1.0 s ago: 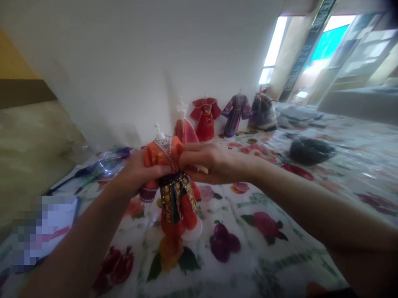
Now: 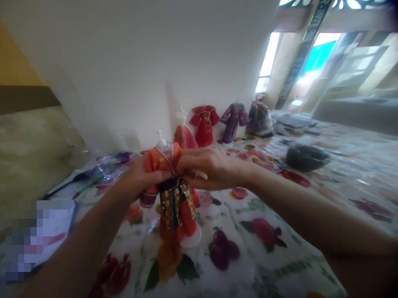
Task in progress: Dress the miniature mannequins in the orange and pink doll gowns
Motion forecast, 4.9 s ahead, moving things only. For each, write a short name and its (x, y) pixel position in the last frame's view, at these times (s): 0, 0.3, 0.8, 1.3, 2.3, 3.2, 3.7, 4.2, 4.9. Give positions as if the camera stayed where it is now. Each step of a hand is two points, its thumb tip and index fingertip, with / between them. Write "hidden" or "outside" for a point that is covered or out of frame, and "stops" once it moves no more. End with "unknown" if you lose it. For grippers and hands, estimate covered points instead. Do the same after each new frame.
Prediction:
miniature mannequin in orange gown with patterned sash: (172, 190) (172, 189) (171, 190) (171, 191) (169, 190) (170, 194) (174, 192) (177, 192) (181, 192)
left hand: (175, 174)/(176, 161) (175, 174)/(176, 160) (175, 175)/(176, 161) (174, 175)/(176, 161) (171, 175)/(177, 158) (175, 177)/(178, 160) (175, 179)/(178, 160) (164, 176)/(163, 158) (170, 186)/(173, 188)
right hand: (191, 176)/(187, 180) (189, 181)/(181, 181) (190, 177)/(187, 181) (182, 176)/(188, 166) (183, 172)/(177, 157) (171, 171)/(182, 162) (173, 178)/(175, 161) (174, 179)/(172, 163) (177, 176)/(175, 160)

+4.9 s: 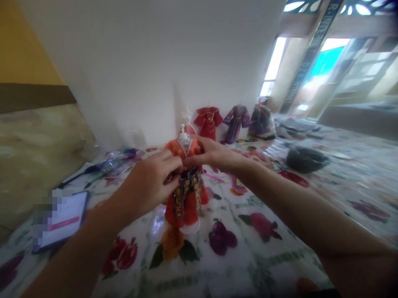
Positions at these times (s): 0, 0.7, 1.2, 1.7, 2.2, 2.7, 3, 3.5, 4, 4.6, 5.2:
right hand: (184, 165)/(181, 152) (184, 165)/(183, 153) (185, 165)/(185, 152) (187, 165)/(186, 152) (186, 164)/(187, 153) (186, 164)/(189, 155) (191, 169)/(191, 156) (190, 168)/(188, 154) (188, 166)/(187, 153) (191, 166)/(191, 154) (191, 166)/(191, 153)

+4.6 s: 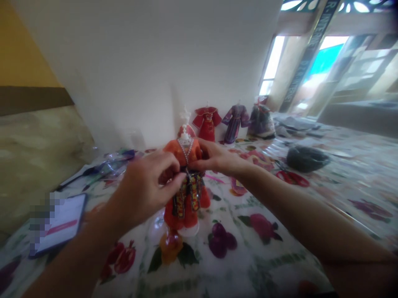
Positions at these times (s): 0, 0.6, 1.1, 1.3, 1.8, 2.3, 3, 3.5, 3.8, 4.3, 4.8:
left hand: (181, 175)/(175, 176) (177, 173)/(178, 176) (173, 173)/(173, 179) (172, 172)/(173, 177) (173, 170)/(172, 175) (174, 169)/(172, 174) (172, 166)/(171, 172) (173, 173)/(171, 178) (169, 175)/(167, 181) (167, 171)/(167, 166) (163, 159)/(163, 161)

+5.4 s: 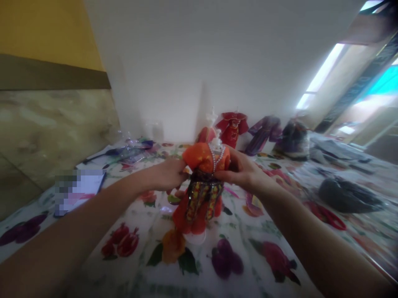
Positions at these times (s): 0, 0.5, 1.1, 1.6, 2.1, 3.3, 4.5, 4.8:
left hand: (190, 178)/(191, 180) (190, 171)/(191, 163) (185, 160)/(183, 159) (187, 161)/(182, 179) (191, 169)/(196, 158) (188, 155)/(189, 171) (197, 169)/(200, 157) (199, 169)/(202, 159)

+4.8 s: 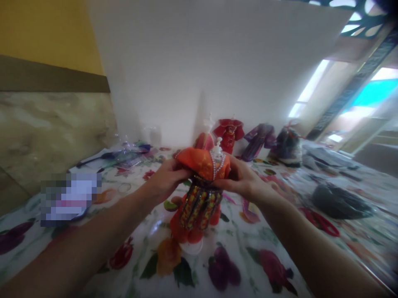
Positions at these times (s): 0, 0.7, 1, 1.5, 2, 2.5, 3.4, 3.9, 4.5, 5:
miniature mannequin in orange gown with patterned sash: (203, 190) (203, 191) (203, 191) (205, 190) (205, 190) (206, 189) (206, 190) (206, 191) (206, 198) (206, 202)
left hand: (197, 174)/(200, 164) (200, 174)/(202, 164) (203, 177)/(204, 162) (195, 177)/(200, 170) (205, 177)/(207, 164) (205, 174)/(207, 165) (204, 174)/(207, 165) (201, 174)/(203, 172) (205, 189)/(202, 174) (204, 189)/(198, 170)
right hand: (213, 184)/(207, 163) (213, 185)/(208, 164) (212, 184)/(207, 165) (214, 184)/(210, 166) (215, 184)/(210, 165) (216, 182)/(212, 163) (216, 184)/(210, 164) (215, 187)/(211, 167) (214, 192)/(211, 174) (226, 204)/(223, 185)

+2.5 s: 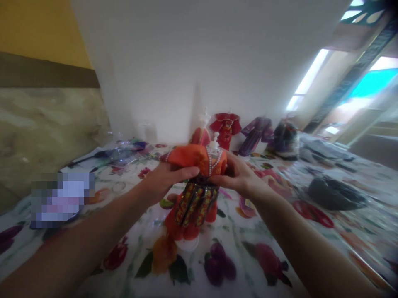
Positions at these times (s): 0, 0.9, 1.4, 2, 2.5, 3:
miniature mannequin in orange gown with patterned sash: (199, 187) (199, 188) (199, 189) (199, 196) (199, 201) (196, 206)
left hand: (198, 171)/(201, 161) (198, 172)/(201, 161) (194, 171)/(196, 169) (199, 187)/(195, 171) (197, 187)/(191, 168) (194, 195)/(185, 176)
right hand: (209, 179)/(205, 160) (209, 181)/(204, 160) (208, 184)/(205, 164) (207, 191)/(204, 171) (218, 202)/(217, 183) (219, 205)/(225, 197)

